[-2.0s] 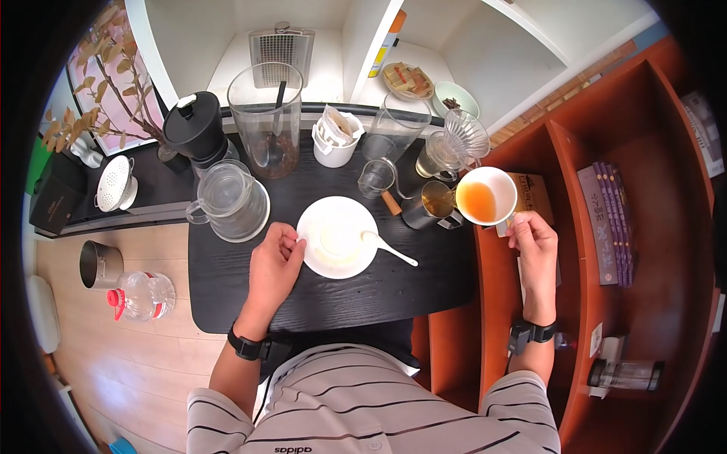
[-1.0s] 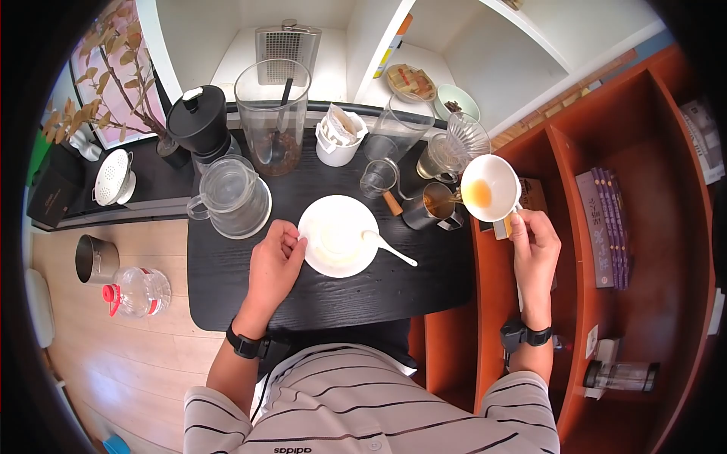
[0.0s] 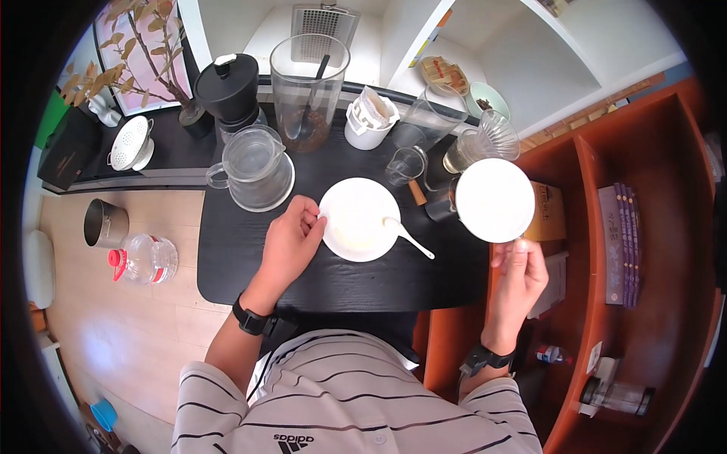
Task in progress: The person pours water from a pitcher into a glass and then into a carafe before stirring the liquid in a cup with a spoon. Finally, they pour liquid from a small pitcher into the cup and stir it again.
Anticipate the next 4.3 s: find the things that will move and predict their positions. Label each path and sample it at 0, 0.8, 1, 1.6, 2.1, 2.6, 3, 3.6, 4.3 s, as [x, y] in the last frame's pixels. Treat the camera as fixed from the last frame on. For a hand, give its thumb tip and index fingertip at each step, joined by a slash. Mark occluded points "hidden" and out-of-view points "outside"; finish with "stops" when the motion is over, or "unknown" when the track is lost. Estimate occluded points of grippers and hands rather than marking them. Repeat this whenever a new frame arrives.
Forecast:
white ceramic cup: [494, 200] [364, 212] stops
left hand: [322, 220]/[314, 214] [321, 220]/[313, 213] [322, 220]/[314, 213] [322, 219]/[315, 215] [320, 213]/[317, 208] [320, 205]/[317, 204] [321, 205]/[317, 204] [322, 205]/[319, 202] [326, 198]/[324, 192]
right hand: [517, 241]/[503, 244] [395, 238]/[383, 247] [394, 243]/[381, 254] [399, 246]/[395, 247] [481, 229]/[490, 228] [476, 225]/[493, 217] [474, 226]/[491, 217] [471, 225]/[488, 213] [479, 215]/[484, 206]

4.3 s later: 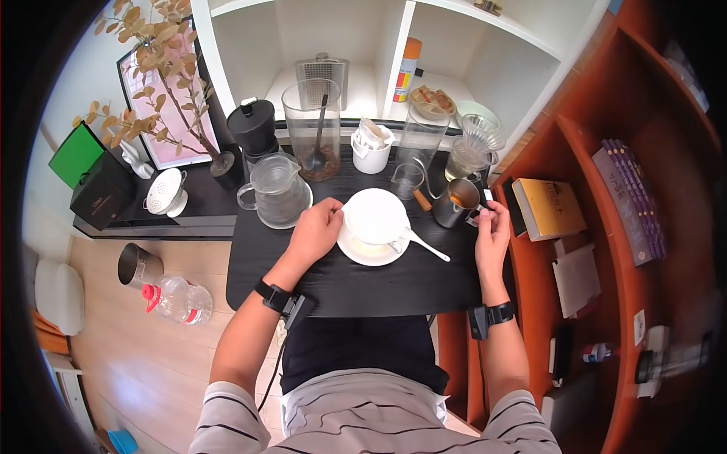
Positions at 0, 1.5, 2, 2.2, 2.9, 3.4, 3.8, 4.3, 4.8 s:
steel gooseneck pitcher: [458, 202] [458, 202] [459, 210] [465, 215] [481, 227] [482, 230] [465, 234] [454, 209] [473, 228]
right hand: [483, 209]/[487, 202] [492, 222]/[490, 221] [485, 221]/[483, 240] [493, 224]/[491, 243] [523, 222]/[534, 247] [525, 223]/[540, 246] [506, 224]/[527, 248] [496, 201]/[514, 228] [515, 220]/[533, 247]

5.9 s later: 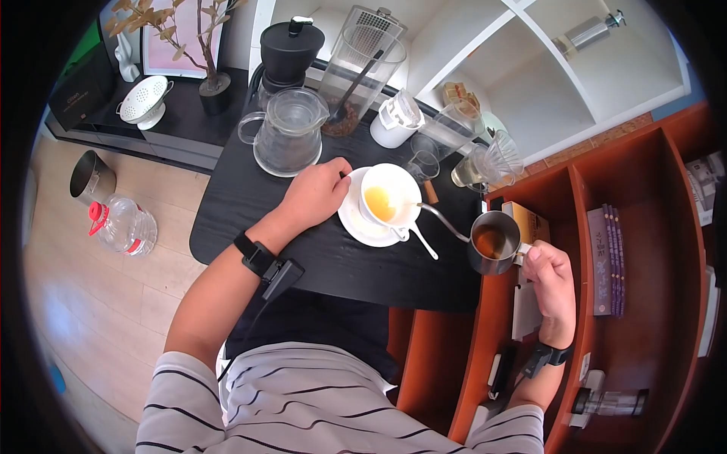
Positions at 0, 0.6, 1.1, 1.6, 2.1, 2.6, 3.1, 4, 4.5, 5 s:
steel gooseneck pitcher: [493, 241] [491, 221] [479, 240] [492, 220] [491, 231] [491, 221] [474, 215] [484, 231] [486, 221] [492, 225]
right hand: [533, 246]/[536, 274] [533, 229]/[533, 257] [519, 244]/[522, 270] [528, 226]/[530, 255] [527, 237]/[528, 265] [527, 226]/[527, 254] [513, 223]/[516, 251] [523, 240]/[524, 265] [523, 233]/[522, 257] [524, 234]/[525, 261]

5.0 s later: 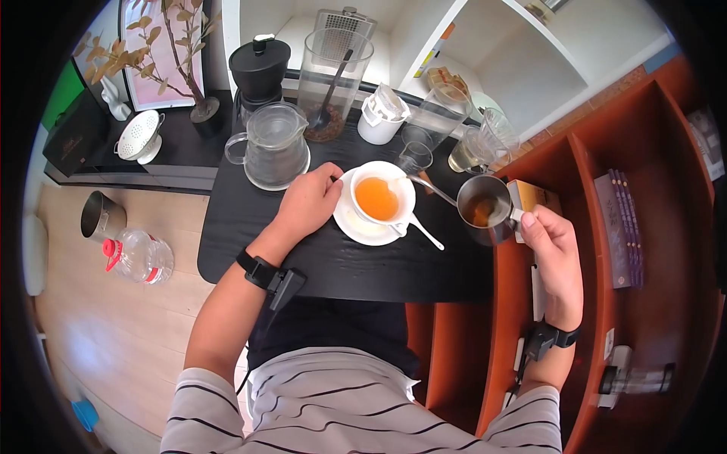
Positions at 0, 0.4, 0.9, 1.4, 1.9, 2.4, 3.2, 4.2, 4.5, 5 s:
steel gooseneck pitcher: [486, 209] [481, 225] [479, 226] [484, 227] [486, 221] [481, 217] [472, 213] [492, 209] [475, 211] [468, 195]
right hand: [521, 214]/[527, 242] [516, 225]/[524, 252] [512, 229]/[516, 252] [512, 224]/[508, 250] [511, 219]/[504, 241] [505, 210]/[509, 241] [496, 209]/[488, 228] [519, 226]/[514, 248] [498, 225]/[497, 243] [496, 214]/[486, 223]

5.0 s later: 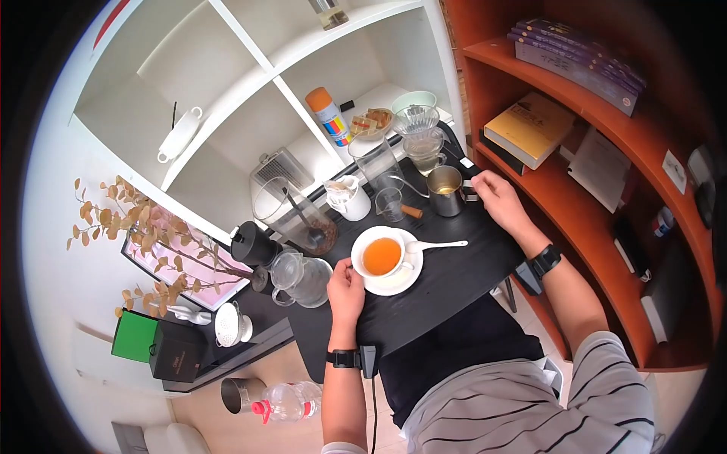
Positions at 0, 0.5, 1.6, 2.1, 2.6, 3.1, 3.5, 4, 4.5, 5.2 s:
white ceramic spoon: [435, 245] [435, 245] [435, 245] [435, 245] [437, 245] [429, 235] [402, 214] [379, 234] [387, 228] [368, 227]
right hand: [474, 180]/[477, 192] [455, 221]/[465, 230] [456, 227]/[466, 232] [452, 230]/[461, 232] [445, 249]/[448, 241] [442, 244]/[444, 239] [420, 221]/[422, 217] [370, 225]/[372, 224] [378, 210]/[381, 214] [346, 215]/[353, 215]

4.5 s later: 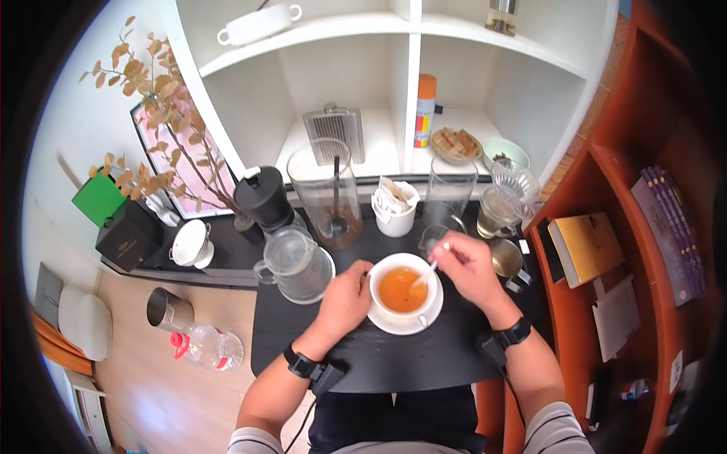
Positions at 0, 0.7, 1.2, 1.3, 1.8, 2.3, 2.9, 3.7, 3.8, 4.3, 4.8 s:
white ceramic spoon: [426, 274] [410, 262] [407, 268] [415, 276] [415, 277] [409, 287] [392, 282] [397, 281] [402, 269] [411, 268] [413, 280]
right hand: [433, 252]/[431, 257] [399, 239]/[404, 241] [402, 257]/[405, 255] [403, 262]/[406, 260] [405, 264]/[410, 260] [407, 270]/[411, 269] [396, 282]/[395, 277] [404, 280]/[400, 276] [407, 267]/[404, 263] [416, 262]/[414, 257] [417, 268]/[415, 265]

